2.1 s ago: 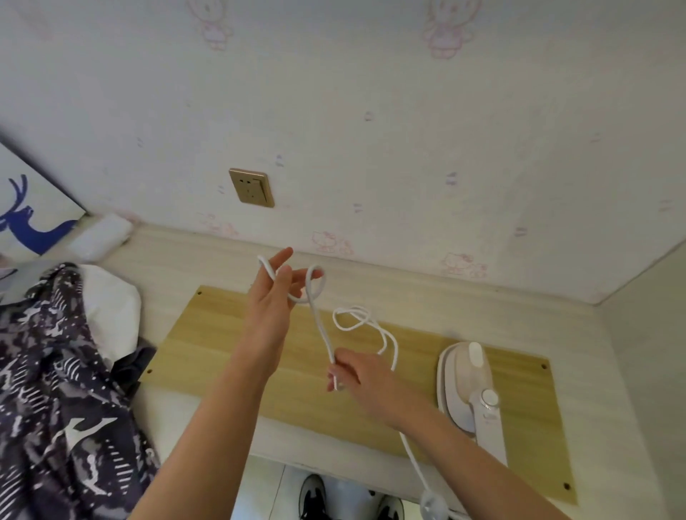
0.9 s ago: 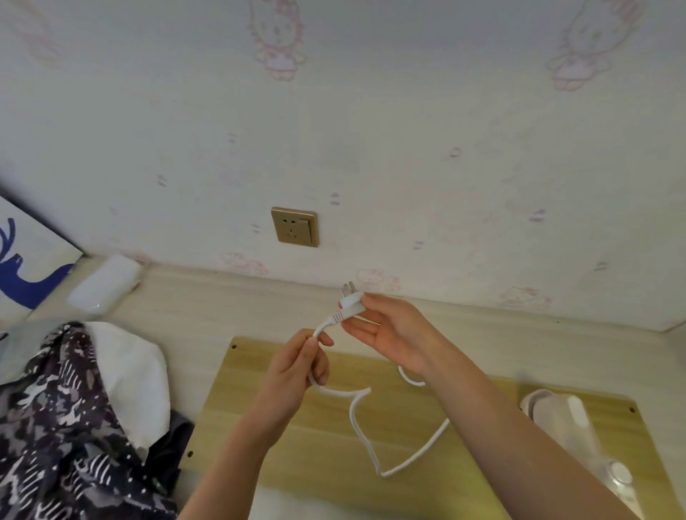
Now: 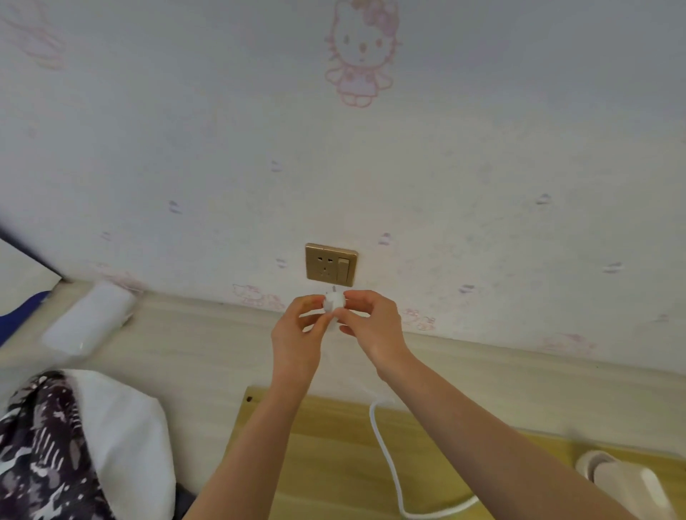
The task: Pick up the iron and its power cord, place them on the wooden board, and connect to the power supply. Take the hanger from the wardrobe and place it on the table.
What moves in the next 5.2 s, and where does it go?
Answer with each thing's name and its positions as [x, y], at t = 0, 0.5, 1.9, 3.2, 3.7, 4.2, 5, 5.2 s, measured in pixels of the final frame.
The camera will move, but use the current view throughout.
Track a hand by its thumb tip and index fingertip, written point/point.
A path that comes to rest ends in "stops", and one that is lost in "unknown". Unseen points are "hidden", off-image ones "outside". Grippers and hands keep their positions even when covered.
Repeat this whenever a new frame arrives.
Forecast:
white power cord with plug: [373, 410] [366, 401] [369, 407] [444, 420] stops
left hand: [329, 312]/[327, 298] [318, 297]/[317, 282] [314, 283]/[318, 270] outside outside unknown
right hand: [335, 308]/[344, 293] [325, 287]/[331, 279] [328, 280]/[330, 275] outside outside unknown

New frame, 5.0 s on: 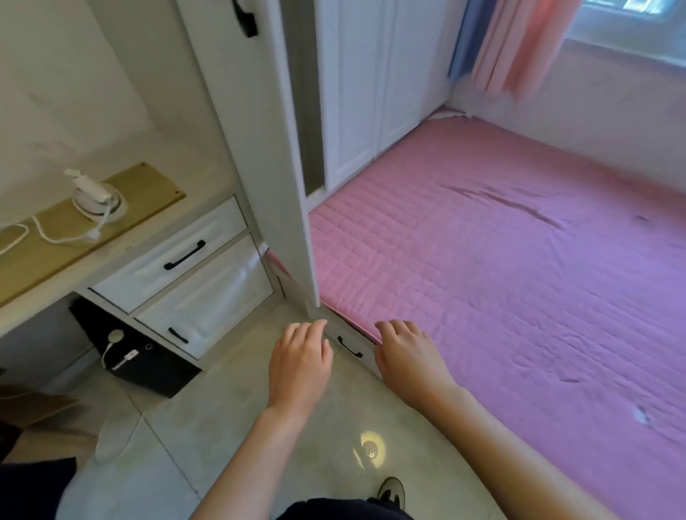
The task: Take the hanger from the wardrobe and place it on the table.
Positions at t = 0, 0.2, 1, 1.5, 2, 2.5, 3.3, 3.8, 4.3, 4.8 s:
left hand: [324, 343]/[323, 326] [360, 322]/[358, 305] [366, 185]/[359, 165] [332, 137]/[322, 119] [272, 40]/[256, 23] outside outside outside outside outside
right hand: [379, 346]/[381, 335] [412, 322]/[411, 312] [398, 191]/[397, 175] [359, 123]/[351, 107] [307, 37]/[296, 26] outside outside outside outside outside

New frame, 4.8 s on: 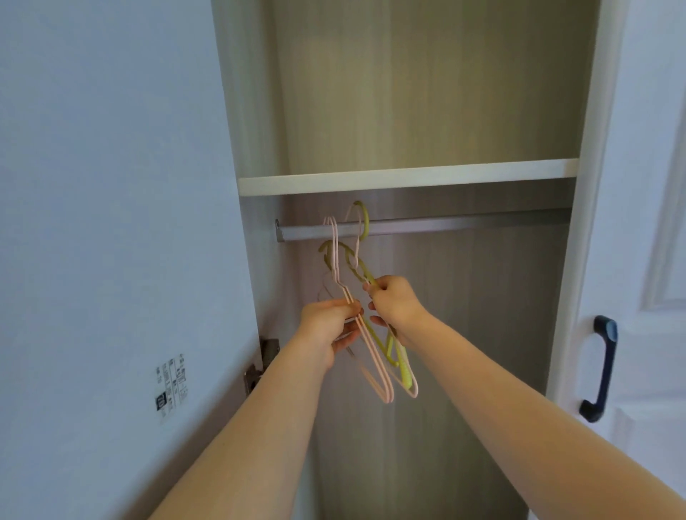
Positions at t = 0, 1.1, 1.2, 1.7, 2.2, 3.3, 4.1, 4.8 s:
bunch of pink and yellow hangers: [362, 316] outside outside outside outside outside outside outside
white wardrobe door with black handle: [118, 268] [118, 268] [118, 268] [118, 268] [118, 268] [118, 268] outside [388, 488]
left hand: [360, 309]/[359, 306] outside outside outside outside unknown
right hand: [369, 285]/[365, 292] outside outside outside unknown

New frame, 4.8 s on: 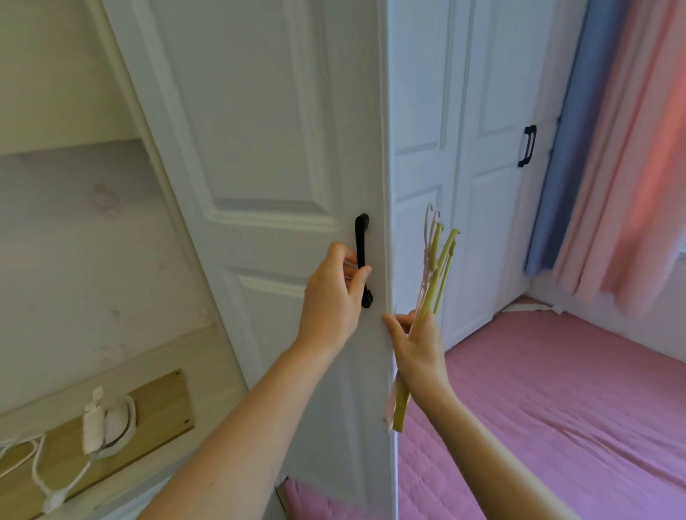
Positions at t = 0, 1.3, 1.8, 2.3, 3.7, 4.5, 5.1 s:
bunch of pink and yellow hangers: [424, 308] [409, 225] [391, 220] [382, 220] [278, 396] outside [174, 388]
white wardrobe door with black handle: [295, 236] [278, 207] [262, 206] [258, 213] [281, 222] stops
left hand: [366, 264]/[357, 264] [346, 228]/[356, 206] [330, 235]/[340, 202] [321, 234]/[331, 199] [251, 357]/[254, 325] [85, 425]/[102, 437] [133, 334]/[158, 338]
right hand: [384, 313]/[392, 323] [379, 242]/[386, 240] [366, 239]/[365, 232] [363, 231]/[355, 230] [263, 402]/[276, 425] outside [175, 389]/[171, 402]

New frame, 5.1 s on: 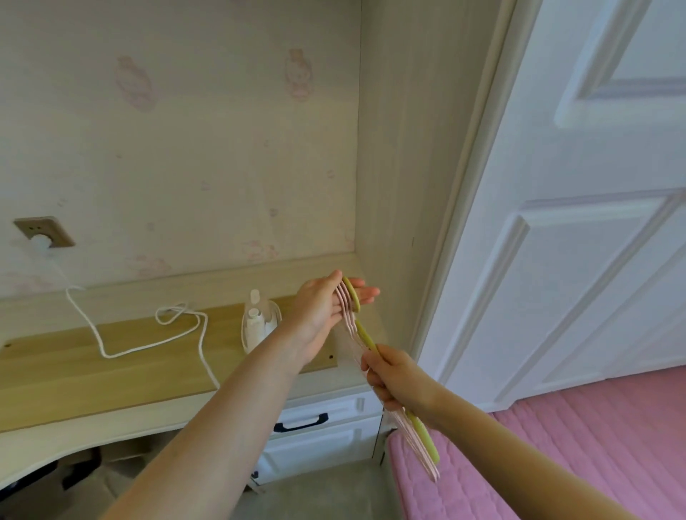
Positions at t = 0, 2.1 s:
bunch of pink and yellow hangers: [375, 359] [349, 308]
left hand: [338, 274]/[363, 287] [298, 312]/[304, 313]
right hand: [368, 355]/[365, 371] [346, 335]/[347, 331]

